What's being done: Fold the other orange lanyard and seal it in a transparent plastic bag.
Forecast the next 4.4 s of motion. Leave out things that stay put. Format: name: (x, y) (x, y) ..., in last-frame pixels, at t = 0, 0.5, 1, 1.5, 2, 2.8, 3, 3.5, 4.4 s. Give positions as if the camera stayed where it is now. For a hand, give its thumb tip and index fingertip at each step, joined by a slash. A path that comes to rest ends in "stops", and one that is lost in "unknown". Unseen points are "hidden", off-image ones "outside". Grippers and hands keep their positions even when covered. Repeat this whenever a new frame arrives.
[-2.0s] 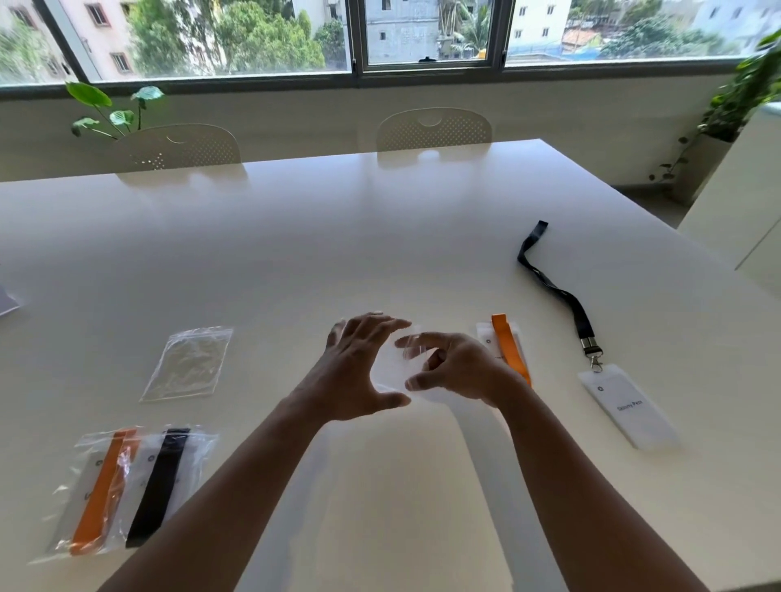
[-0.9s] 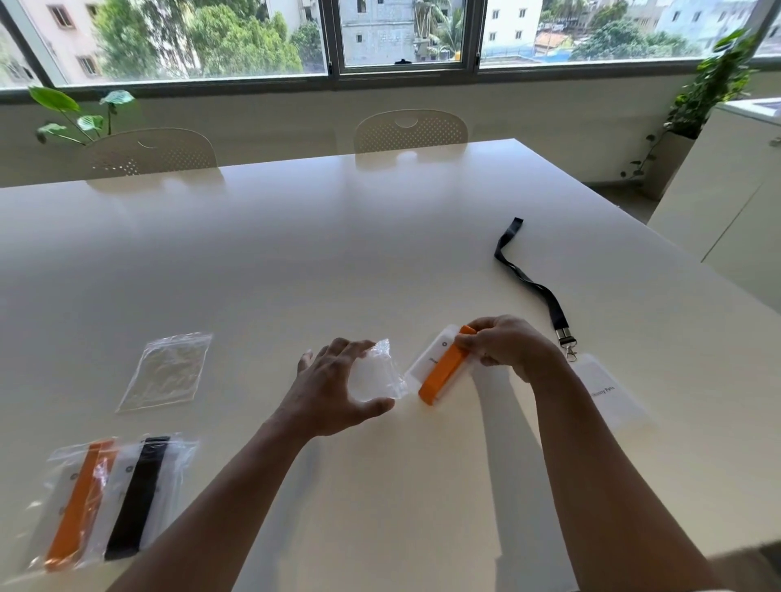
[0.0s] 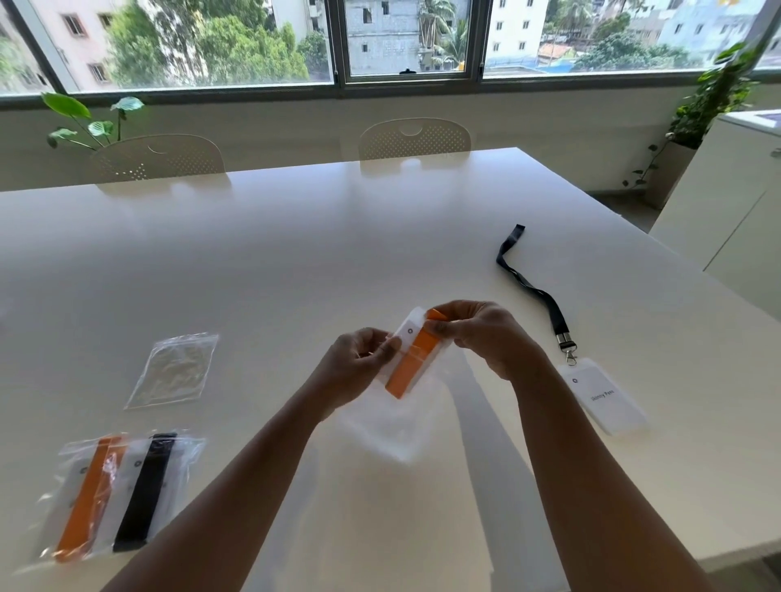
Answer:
badge with orange lanyard: (411, 352) (403, 360) (395, 361) (395, 351) (411, 356) (416, 360) (418, 360) (420, 355) (422, 354)
clear zip bag: (393, 403) (396, 375) (395, 366) (395, 357) (410, 359) (416, 363) (417, 363) (418, 358) (421, 357)
left hand: (400, 338)/(397, 345) (378, 322)/(390, 327) (373, 314)/(384, 317) (365, 316)/(374, 316) (380, 322)/(381, 324) (389, 322)/(392, 323) (388, 322)/(392, 324) (386, 319)/(388, 320) (407, 320)/(409, 327)
right hand: (426, 325)/(426, 318) (405, 328)/(416, 325) (398, 322)/(406, 323) (420, 321)/(421, 314) (432, 316)/(435, 306) (408, 326)/(411, 326) (411, 331)/(410, 328) (439, 316)/(439, 295) (430, 321)/(442, 305)

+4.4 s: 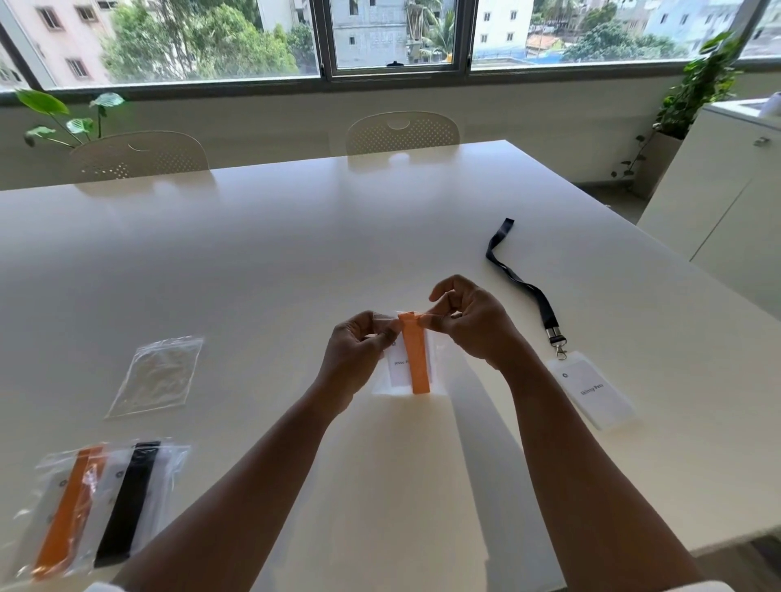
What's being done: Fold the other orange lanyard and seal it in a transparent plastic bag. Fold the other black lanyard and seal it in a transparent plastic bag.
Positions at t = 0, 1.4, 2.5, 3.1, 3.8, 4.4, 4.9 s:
badge with orange lanyard: (410, 354) (412, 357) (404, 365) (314, 397) (191, 486) stops
clear zip bag: (410, 356) (410, 360) (404, 367) (314, 397) (190, 487) stops
left hand: (395, 319)/(397, 326) (397, 319)/(398, 321) (371, 323)/(375, 325) (275, 351)/(274, 355) (155, 428)/(150, 443) (164, 396)/(157, 398) (300, 361)/(297, 356)
right hand: (418, 320)/(430, 303) (428, 320)/(440, 305) (418, 327)/(423, 311) (337, 353)/(339, 339) (226, 434)/(244, 420) (241, 411)/(250, 408) (323, 366)/(329, 367)

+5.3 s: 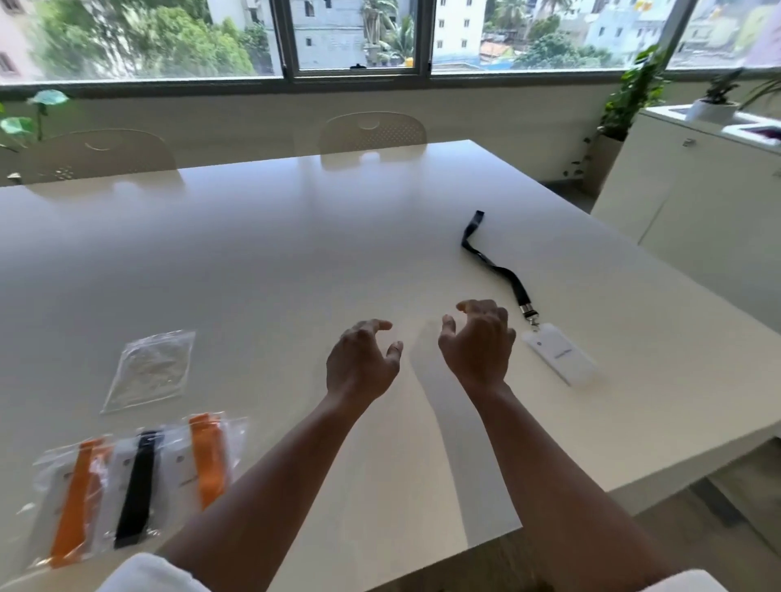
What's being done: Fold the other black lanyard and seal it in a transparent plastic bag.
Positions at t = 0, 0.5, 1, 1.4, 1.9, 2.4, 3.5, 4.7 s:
badge with black lanyard: (539, 331) (530, 309) (506, 351) (460, 352) (454, 349) (405, 326) (371, 259) (401, 305)
left hand: (398, 339)/(388, 321) (449, 336)/(424, 312) (447, 336)/(425, 312) (451, 325)/(435, 318) (463, 332)/(450, 325) (389, 309)/(405, 314) (368, 258)/(361, 252) (383, 309)/(392, 303)
right hand: (450, 317)/(460, 307) (523, 325)/(539, 315) (506, 316)/(501, 301) (472, 317)/(466, 310) (436, 303)/(446, 294) (440, 294)/(418, 277) (382, 296)/(379, 310) (425, 242)/(410, 249)

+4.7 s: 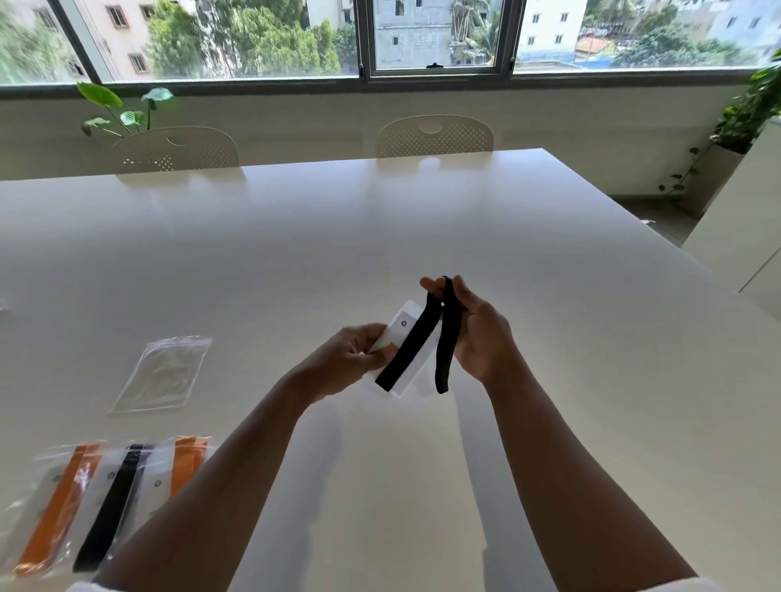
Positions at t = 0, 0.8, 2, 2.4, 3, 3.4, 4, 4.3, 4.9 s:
badge with black lanyard: (415, 347) (399, 297) (419, 315) (488, 338) (500, 348) (505, 351) (506, 360) stops
clear zip bag: (162, 373) (162, 373) (162, 373) (162, 373) (162, 373) (162, 373) (162, 373) (173, 372) (219, 357)
left hand: (392, 350)/(405, 342) (397, 306)/(395, 295) (414, 326)/(418, 320) (490, 352)/(489, 338) (503, 359)/(493, 350) (451, 357)/(444, 358) (227, 337)/(231, 338) (154, 373)/(115, 375) (181, 358)/(189, 355)
right hand: (452, 277)/(434, 283) (411, 337)/(395, 330) (441, 314)/(446, 310) (496, 349)/(491, 331) (509, 363)/(506, 339) (512, 357)/(510, 350) (256, 387)/(252, 361) (201, 404)/(185, 377) (222, 357)/(244, 315)

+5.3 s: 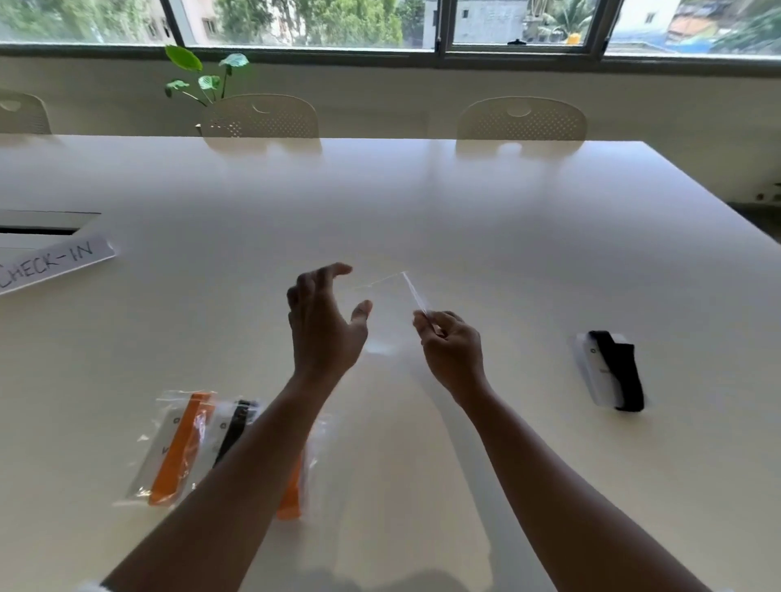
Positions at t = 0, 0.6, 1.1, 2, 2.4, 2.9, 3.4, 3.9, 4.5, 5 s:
badge with black lanyard: (613, 370) (613, 370) (613, 370) (613, 370) (613, 370) (613, 370) (613, 370) (611, 373) (588, 410) (581, 383)
clear zip bag: (390, 314) (473, 339) (478, 344) (479, 355) (483, 348) (484, 355) (505, 392) (510, 401) (500, 408) (501, 404)
left hand: (364, 306)/(350, 275) (504, 379)/(495, 370) (498, 388)/(502, 382) (477, 373)/(481, 369) (500, 386)/(499, 382) (484, 391)/(503, 347) (545, 441)/(544, 351) (555, 449)/(544, 363) (548, 460)/(518, 375) (553, 455)/(522, 370)
right hand: (421, 314)/(413, 324) (492, 389)/(483, 382) (503, 384)/(506, 373) (524, 382)/(542, 391) (503, 387)/(504, 367) (503, 391)/(515, 355) (533, 398)/(530, 380) (631, 374)/(596, 335) (585, 390)/(596, 372) (610, 357)/(618, 353)

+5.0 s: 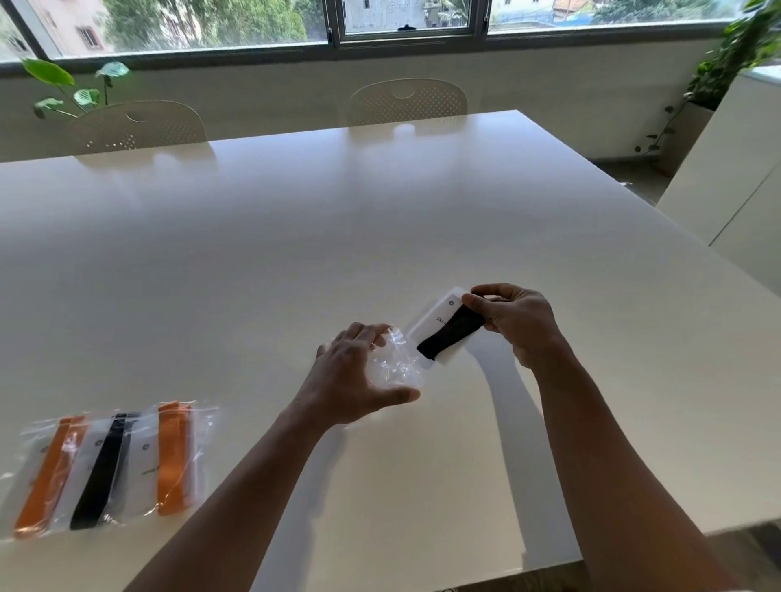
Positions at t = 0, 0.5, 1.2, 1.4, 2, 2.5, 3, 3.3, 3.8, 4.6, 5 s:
badge with black lanyard: (444, 327) (419, 330) (417, 332) (413, 335) (399, 330) (410, 326) (410, 330) (411, 329) (413, 331) (409, 333) (406, 336)
clear zip bag: (392, 364) (404, 367) (410, 372) (408, 366) (398, 340) (410, 334) (410, 336) (411, 332) (413, 335) (410, 339) (406, 341)
left hand: (419, 394)/(393, 326) (439, 375)/(393, 312) (398, 312)/(414, 324) (394, 305)/(406, 310) (372, 287)/(383, 285) (379, 298)/(380, 300) (377, 299)/(378, 306) (384, 293)/(387, 296) (393, 295)/(390, 311) (393, 296)/(398, 303) (394, 292)/(401, 302)
right hand: (463, 299)/(470, 294) (437, 298)/(450, 295) (421, 299)/(439, 289) (413, 298)/(433, 292) (422, 298)/(421, 298) (433, 286)/(443, 274) (435, 287)/(444, 274) (428, 290)/(435, 276) (431, 294)/(439, 277) (413, 299)/(415, 289) (413, 301)/(414, 294)

